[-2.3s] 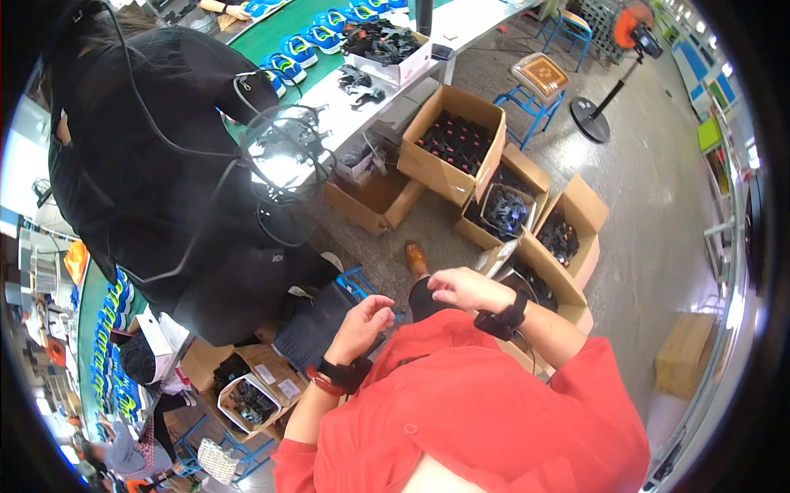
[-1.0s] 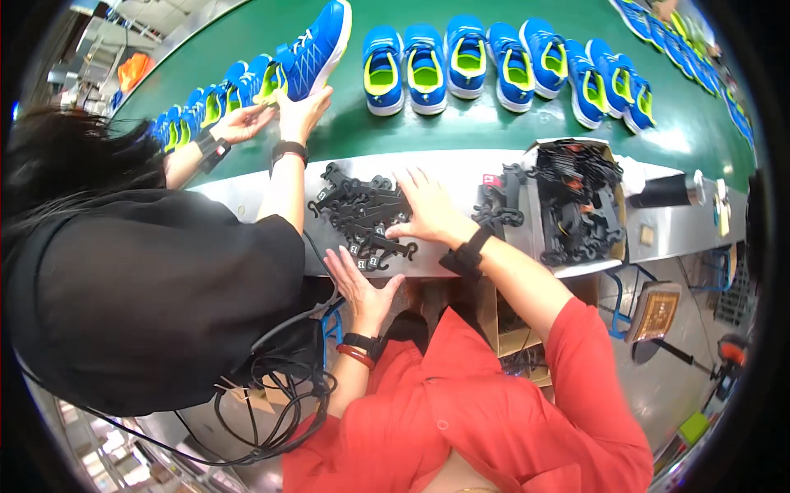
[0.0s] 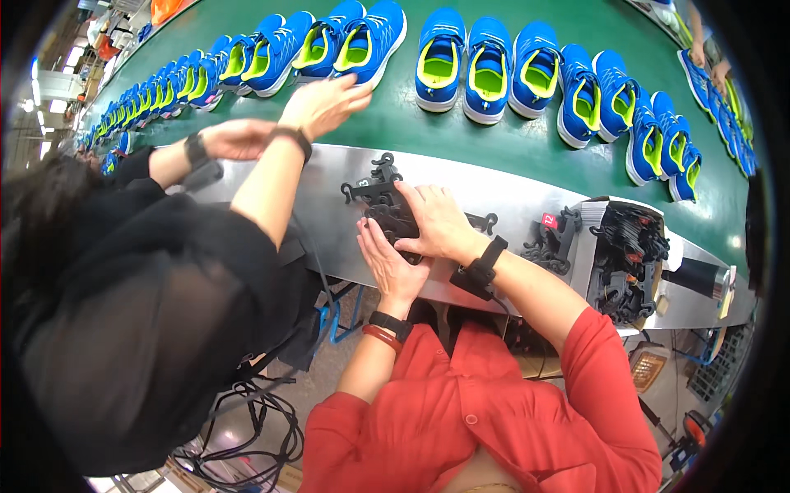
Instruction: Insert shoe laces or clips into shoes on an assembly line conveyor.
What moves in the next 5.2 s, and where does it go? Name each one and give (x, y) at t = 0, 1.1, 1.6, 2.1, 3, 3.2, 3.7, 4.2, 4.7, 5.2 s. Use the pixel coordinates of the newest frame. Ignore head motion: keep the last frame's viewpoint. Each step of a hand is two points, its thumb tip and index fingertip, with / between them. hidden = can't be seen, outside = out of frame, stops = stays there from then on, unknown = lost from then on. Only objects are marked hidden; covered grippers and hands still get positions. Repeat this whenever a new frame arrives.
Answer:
pile of black plastic shoe clips: (395, 212) (414, 191) (427, 199) (441, 208) (519, 173) (545, 175) (645, 355) (523, 481) (442, 465) (436, 439)
small handful of black shoe clips: hidden hidden hidden hidden (463, 241) (455, 232) (552, 312) (486, 401) (452, 435) hidden
left hand: (433, 249)/(370, 218) (436, 230)/(393, 202) (433, 234)/(404, 204) (418, 237)/(402, 205) (455, 253)/(445, 216) (454, 243)/(442, 218) (556, 317)/(559, 310) (485, 430)/(489, 420) (448, 439)/(450, 435) (433, 434)/(449, 421)
right hand: (403, 245)/(403, 183) (419, 230)/(444, 162) (429, 232)/(457, 165) (441, 219)/(458, 156) (531, 166)/(523, 130) (561, 161)/(537, 132) (642, 383)/(654, 313) (509, 487)/(536, 454) (436, 461)/(433, 474) (425, 433)/(425, 451)

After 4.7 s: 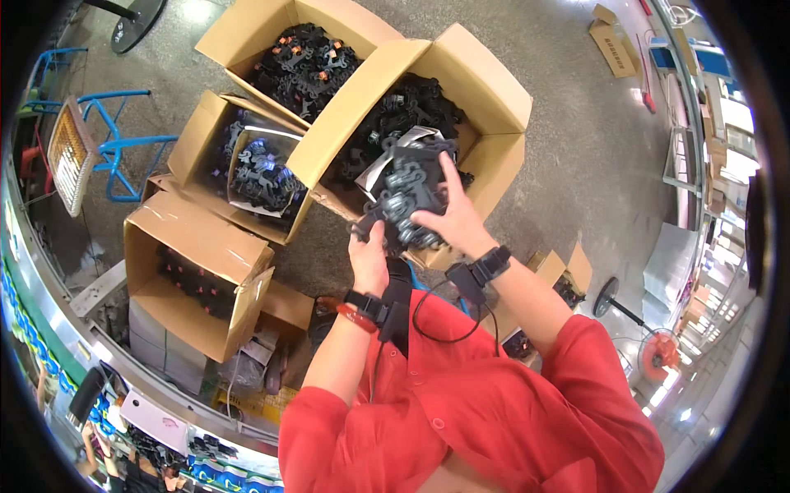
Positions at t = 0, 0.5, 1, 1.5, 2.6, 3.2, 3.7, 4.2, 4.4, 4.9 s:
pile of black plastic shoe clips: (413, 195) (406, 182) (362, 236) hidden hidden hidden hidden hidden hidden hidden
bundle of black clips with pink tags: (448, 449) (448, 449) (448, 449) (448, 449) (448, 449) (322, 486) (306, 481) (287, 473) (284, 476) (270, 484)
left hand: (379, 223)/(375, 215) (402, 209)/(371, 196) (288, 347)/(288, 333) outside (316, 440)/(311, 437) (330, 447)/(332, 456) (307, 446)/(310, 454) (292, 440)/(299, 442) (303, 451)/(306, 452) (328, 486)/(326, 483)
right hand: (418, 220)/(447, 155) (415, 205)/(437, 156) (336, 173)/(320, 146) outside (300, 455)/(299, 458) (315, 457)/(306, 471) (289, 446)/(290, 456) (270, 443)/(273, 452) (267, 444)/(269, 449) (256, 450)/(257, 451)

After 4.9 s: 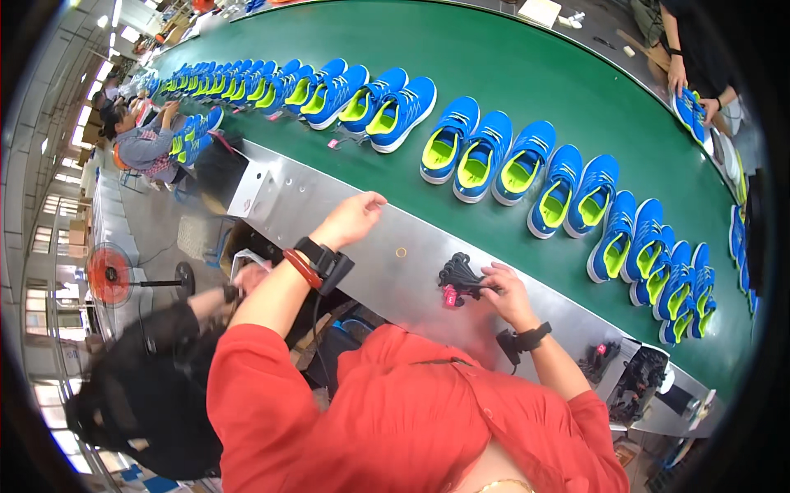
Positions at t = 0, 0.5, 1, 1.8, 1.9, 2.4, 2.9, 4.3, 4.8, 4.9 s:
black shoe clip with pink tag: (475, 283) (458, 202) (426, 193) (424, 187) (433, 190) (436, 190) (427, 189) (414, 184) stops
blue sneaker with lime lining: (449, 139) (449, 139) (452, 140) (447, 139) (446, 139) (446, 140) (446, 139) (462, 150) stops
blue sneaker with lime lining: (481, 157) (481, 157) (481, 157) (481, 157) (485, 158) (485, 154) (493, 158) (485, 172) stops
left hand: (376, 213)/(381, 203) (396, 153)/(413, 139) (422, 178)/(431, 172) (412, 189)/(443, 181) (410, 187)/(437, 186) (415, 186)/(432, 188) (410, 186)/(431, 189) outside (577, 464)/(573, 467) (574, 473)/(567, 475)
right hand: (483, 293)/(484, 285) (479, 215)/(478, 201) (434, 207)/(443, 200) (475, 212)/(478, 193) (473, 214)/(474, 198) (461, 202)/(465, 198) (460, 198)/(462, 197) unknown

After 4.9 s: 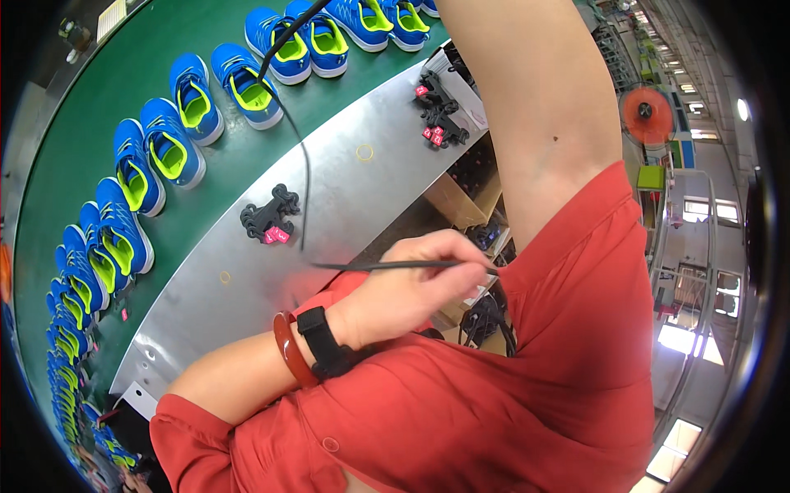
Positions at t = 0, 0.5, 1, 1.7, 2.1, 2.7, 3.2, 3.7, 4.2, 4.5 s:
left hand: (482, 270)/(484, 273) (535, 272)/(535, 262) (497, 227)/(510, 227) (511, 229)/(522, 220) (495, 228)/(486, 232) (495, 159)/(515, 160) (465, 150)/(490, 156) (537, 191)/(533, 195) (536, 166)/(539, 161) (478, 144)/(495, 145)

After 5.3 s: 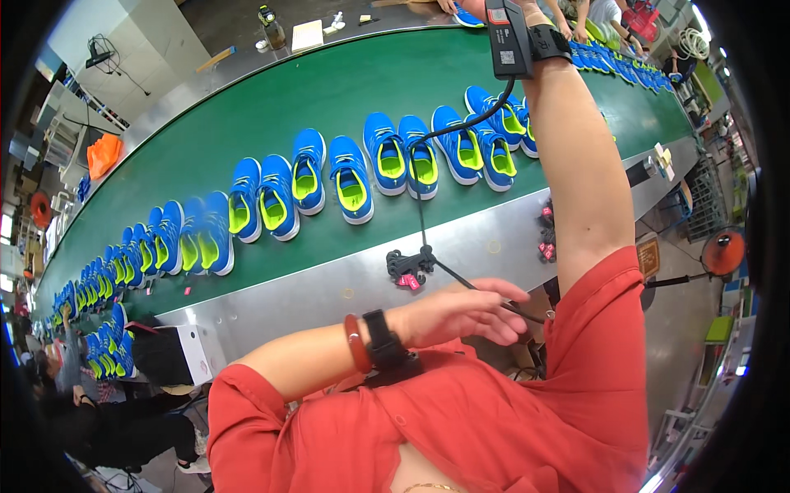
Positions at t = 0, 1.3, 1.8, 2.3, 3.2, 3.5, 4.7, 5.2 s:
left hand: (496, 297)/(523, 293) (596, 332)/(597, 280) (583, 330)/(560, 346) (561, 357)/(565, 353) (589, 367)/(598, 352) (598, 342)/(613, 336) (555, 275)/(570, 260) (605, 275)/(609, 272)

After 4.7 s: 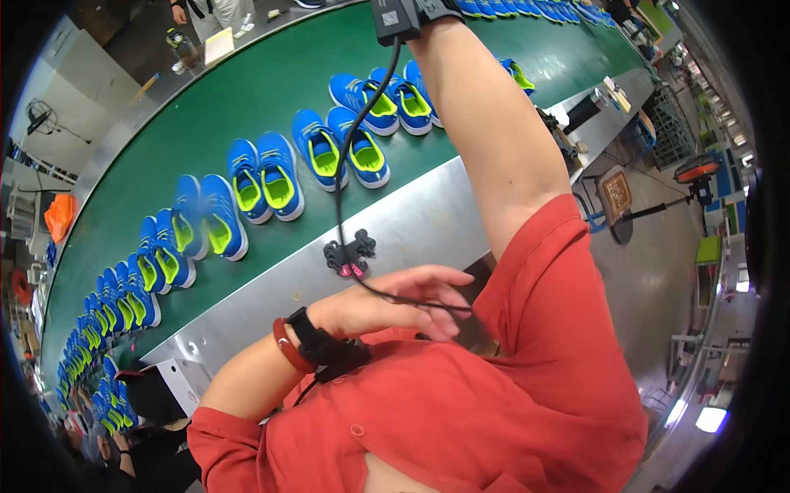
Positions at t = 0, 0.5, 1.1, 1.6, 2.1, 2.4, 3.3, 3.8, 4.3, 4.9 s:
black shoe clip with pink tag: hidden hidden hidden hidden hidden (390, 233) (193, 301) (179, 312) (170, 316) (169, 308)
blue sneaker with lime lining: (153, 254) (153, 254) (153, 254) (153, 254) (153, 254) (153, 254) (144, 264) (141, 269) (143, 286) (132, 279)
left hand: (431, 308)/(463, 276) (523, 289)/(536, 277) (501, 269)/(506, 271) (429, 283)/(428, 271) (230, 269)/(227, 262) (189, 268)/(183, 254) (158, 306)/(161, 290) (168, 306)/(167, 298) (162, 306)/(162, 283) (158, 319)/(165, 308)
right hand: outside outside outside (276, 74)/(274, 80) (385, 240)/(373, 231) (400, 237)/(391, 229) (198, 302)/(195, 290) (183, 314)/(183, 300) (173, 309)/(170, 306) (182, 292)/(178, 281)

